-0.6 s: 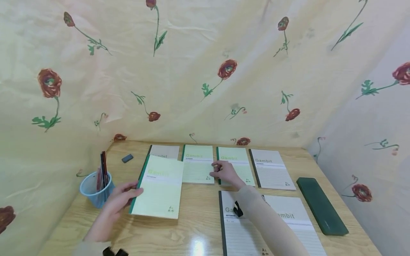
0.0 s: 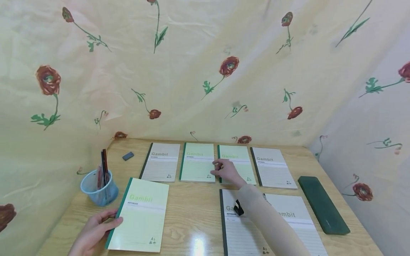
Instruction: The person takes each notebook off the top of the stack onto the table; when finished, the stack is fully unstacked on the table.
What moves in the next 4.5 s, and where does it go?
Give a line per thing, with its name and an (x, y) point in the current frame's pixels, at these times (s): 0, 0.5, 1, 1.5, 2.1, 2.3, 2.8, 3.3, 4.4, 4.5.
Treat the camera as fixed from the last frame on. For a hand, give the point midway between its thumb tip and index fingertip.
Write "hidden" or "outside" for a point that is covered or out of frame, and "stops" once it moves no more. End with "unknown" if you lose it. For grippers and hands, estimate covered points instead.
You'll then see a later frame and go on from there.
light green Gambit notebook: (142, 213) (142, 221) stops
left hand: (129, 212) (130, 221) (131, 223) (129, 218) (159, 179) (172, 170) (186, 162) (188, 166) stops

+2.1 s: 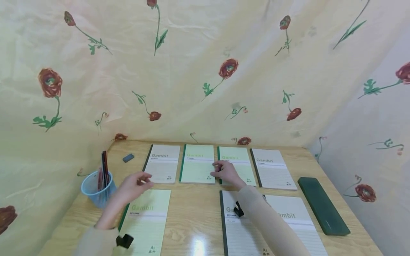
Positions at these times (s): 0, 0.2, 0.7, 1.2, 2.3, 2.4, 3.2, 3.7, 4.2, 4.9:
light green Gambit notebook: (198, 164) (198, 164) (198, 164) (198, 164) (198, 164) (199, 164) (206, 164) (209, 165) (210, 176) (203, 210)
left hand: (159, 180) (172, 171) (186, 164) (188, 167) stops
right hand: (218, 169) (218, 169) (218, 169) (218, 169) (215, 168) (215, 167) (224, 163) (228, 162) (230, 173) (224, 206)

